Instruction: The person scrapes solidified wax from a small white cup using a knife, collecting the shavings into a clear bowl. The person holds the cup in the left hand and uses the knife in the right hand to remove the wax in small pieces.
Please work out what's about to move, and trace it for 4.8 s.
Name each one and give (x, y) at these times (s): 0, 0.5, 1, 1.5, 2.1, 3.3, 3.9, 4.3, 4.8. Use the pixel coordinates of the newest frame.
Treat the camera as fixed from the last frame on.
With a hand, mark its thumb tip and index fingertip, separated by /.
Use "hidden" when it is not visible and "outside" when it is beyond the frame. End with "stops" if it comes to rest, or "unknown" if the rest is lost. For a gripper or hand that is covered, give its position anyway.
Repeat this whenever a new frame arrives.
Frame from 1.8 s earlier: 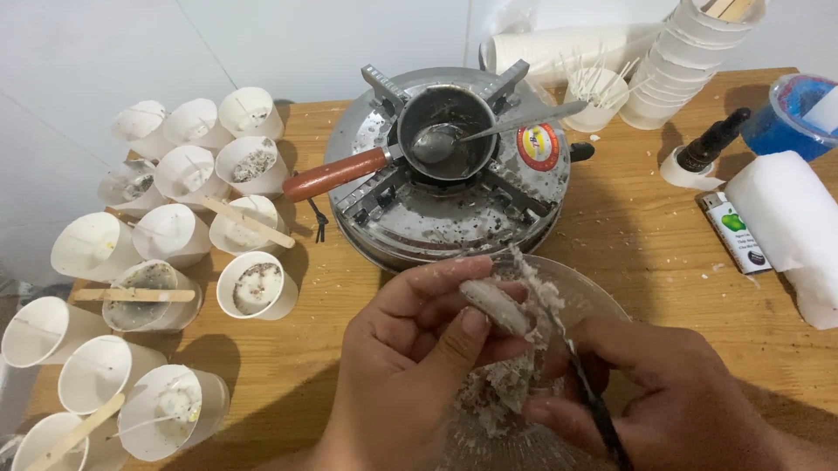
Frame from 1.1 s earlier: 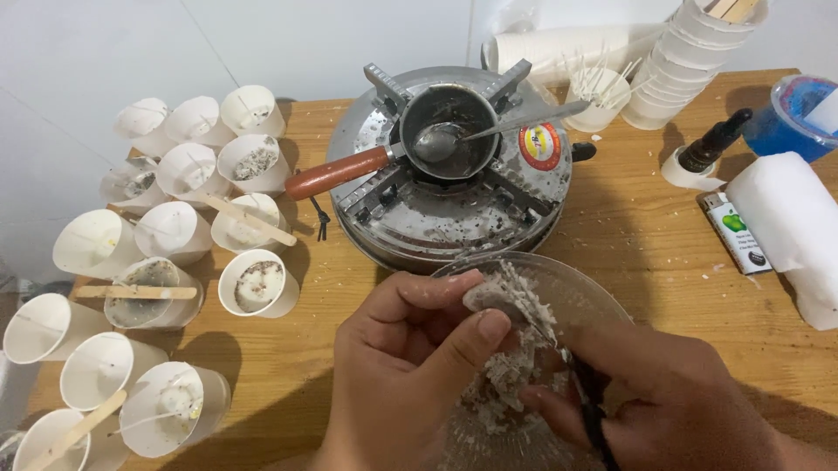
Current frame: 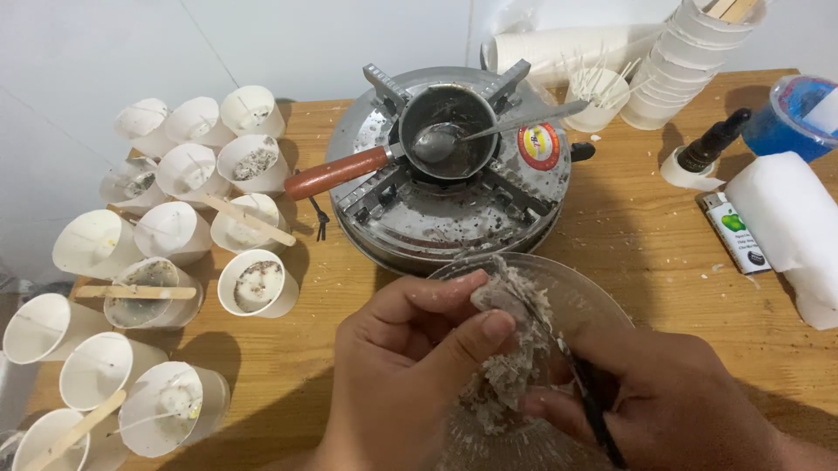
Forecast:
left hand: (500, 326)/(478, 292) (490, 320)/(468, 292) (494, 315)/(482, 278) (487, 311)/(483, 281) (488, 309)/(492, 262) (487, 307)/(496, 282) (479, 300)/(501, 279) (477, 300)/(501, 280) (459, 286)/(502, 275)
right hand: (536, 411)/(573, 382) (532, 413)/(584, 396) (535, 413)/(589, 394) (535, 418)/(579, 393) (531, 425)/(527, 330) (533, 412)/(611, 400) (533, 416)/(590, 393) (534, 410)/(592, 393) (526, 402)/(582, 387)

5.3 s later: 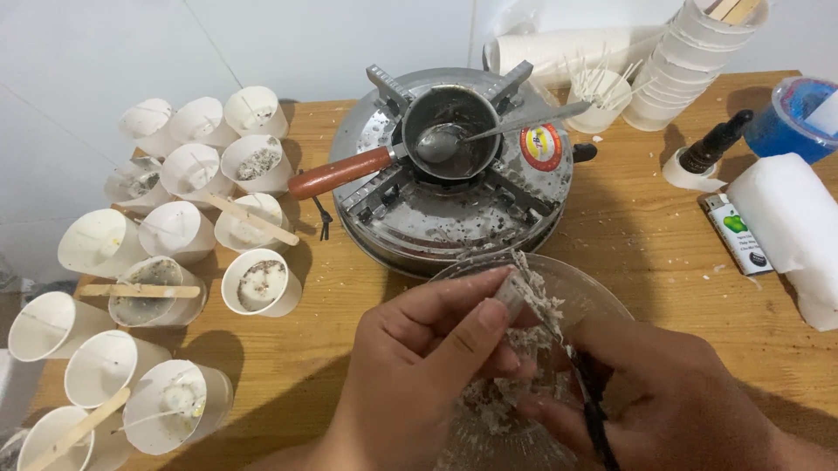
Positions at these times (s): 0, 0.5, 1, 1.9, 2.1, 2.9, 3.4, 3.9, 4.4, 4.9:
small grey-white wax piece: (509, 302) (491, 282) (488, 287) (489, 290) (498, 296) (503, 300) (502, 298) (497, 294) stops
left hand: (497, 310)/(509, 272) (475, 291)/(496, 267) (481, 305)/(474, 252) (491, 314)/(476, 265) (498, 320)/(492, 264) (506, 327)/(495, 269) (501, 323)/(493, 267) (494, 317)/(491, 259) (495, 316)/(490, 260) (489, 312)/(490, 255)
right hand: (530, 411)/(548, 358) (534, 402)/(580, 382) (532, 411)/(530, 324) (533, 424)/(575, 388) (536, 415)/(582, 394) (535, 419)/(530, 307) (535, 413)/(588, 393) (534, 419)/(600, 402) (531, 425)/(536, 331) (532, 422)/(568, 380)

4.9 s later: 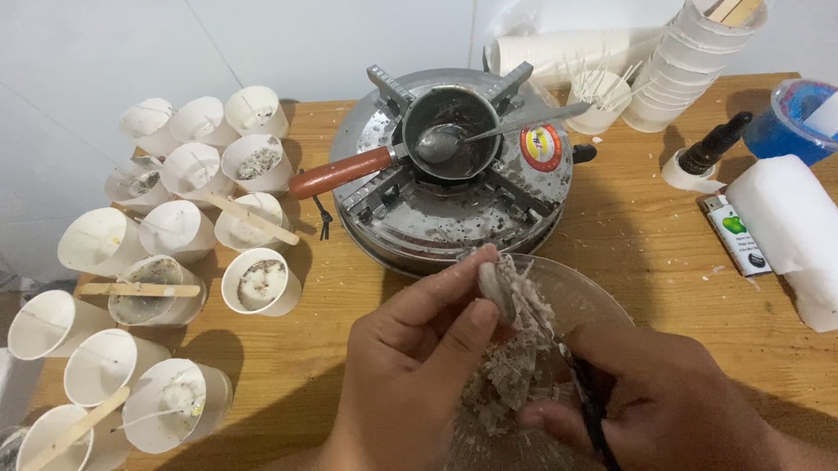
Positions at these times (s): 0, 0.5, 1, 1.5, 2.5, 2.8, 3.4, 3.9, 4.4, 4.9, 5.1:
small grey-white wax piece: (495, 290) (502, 295) (494, 290) (490, 289) (502, 298) (495, 291) (497, 292) (502, 298) (509, 304) (497, 289) (492, 290)
left hand: (489, 311)/(490, 255) (498, 319)/(490, 264) (483, 303)/(485, 253) (477, 302)/(481, 254) (489, 309)/(485, 267) (483, 305)/(475, 264) (479, 299)/(473, 266) (494, 308)/(488, 269) (502, 324)/(494, 266) (493, 314)/(478, 270) (494, 317)/(478, 259)
right hand: (532, 421)/(568, 380) (536, 413)/(562, 374) (533, 421)/(579, 383) (531, 425)/(528, 324) (536, 429)/(546, 351) (534, 425)/(583, 392) (535, 428)/(573, 381) (531, 429)/(528, 319) (533, 435)/(565, 391) (536, 411)/(548, 371) (537, 404)/(541, 345)

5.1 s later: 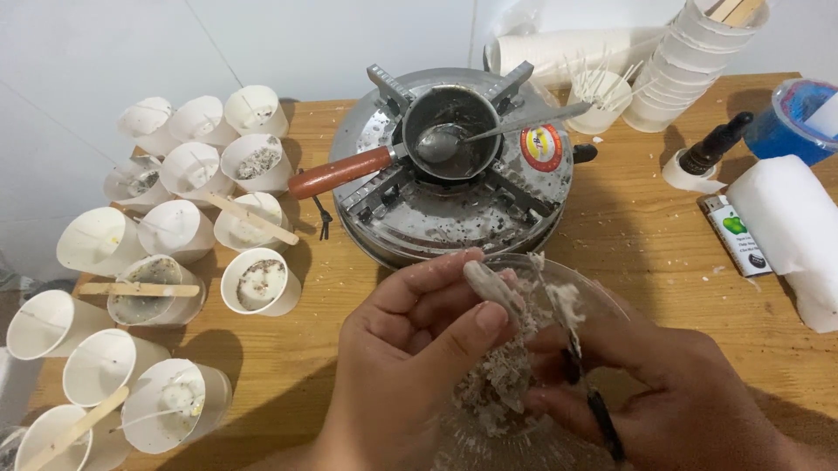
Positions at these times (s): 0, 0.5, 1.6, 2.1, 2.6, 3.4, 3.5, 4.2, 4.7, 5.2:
small grey-white wax piece: (491, 290) (500, 295) (509, 309) (514, 319) (507, 312) (511, 312) (517, 317) (511, 306) stops
left hand: (494, 318)/(478, 259) (481, 310)/(490, 258) (507, 331)/(511, 295) (508, 332)/(513, 304) (506, 324)/(508, 299) (510, 325)/(511, 297) (514, 328)/(518, 305) (513, 326)/(513, 290) (515, 331)/(514, 288) (521, 337)/(521, 310)
right hand: (536, 405)/(541, 346) (529, 401)/(536, 321) (539, 383)/(573, 372) (543, 393)/(553, 354) (540, 396)/(610, 394) (535, 399)/(595, 387) (536, 412)/(568, 377) (546, 399)/(591, 382) (543, 393)/(612, 397) (540, 401)/(603, 394)

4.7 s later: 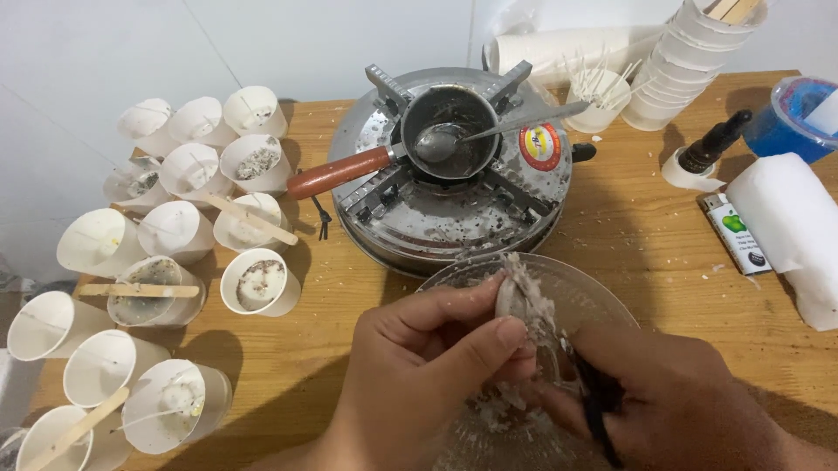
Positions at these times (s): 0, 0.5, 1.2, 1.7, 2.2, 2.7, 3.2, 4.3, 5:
left hand: (513, 330)/(512, 287) (518, 336)/(519, 309) (522, 342)/(516, 305) (523, 345)/(515, 307) (501, 320)/(511, 277) (506, 325)/(510, 289) (501, 318)/(504, 282) (493, 313)/(512, 276) (486, 308)/(506, 270)
right hand: (542, 392)/(611, 396) (539, 400)/(602, 393) (535, 422)/(549, 373) (532, 423)/(550, 368) (534, 423)/(575, 400) (539, 422)/(596, 406) (535, 426)/(597, 408) (538, 427)/(584, 403) (537, 422)/(602, 406)

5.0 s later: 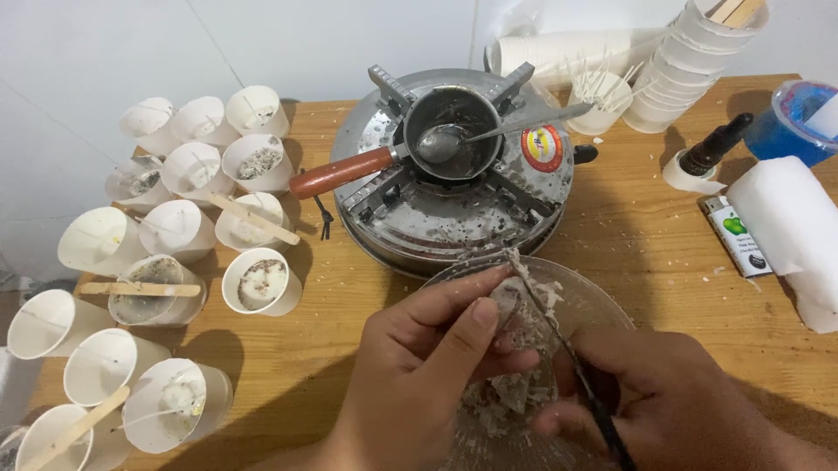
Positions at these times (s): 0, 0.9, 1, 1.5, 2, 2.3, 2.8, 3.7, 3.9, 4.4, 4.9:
left hand: (490, 308)/(509, 271) (486, 304)/(492, 296) (483, 303)/(489, 294) (475, 298)/(487, 290) (488, 309)/(490, 268) (490, 309)/(483, 286) (485, 303)/(492, 271) (483, 302)/(486, 263) (489, 307)/(492, 266) (498, 314)/(488, 258) (486, 302)/(488, 281)
right hand: (538, 423)/(604, 407) (539, 418)/(601, 406) (539, 425)/(600, 406) (541, 427)/(595, 402) (538, 419)/(599, 405) (549, 438)/(599, 413) (539, 432)/(592, 409) (542, 433)/(604, 417) (540, 448)/(592, 420) (539, 439)/(606, 420) (542, 417)/(587, 406)

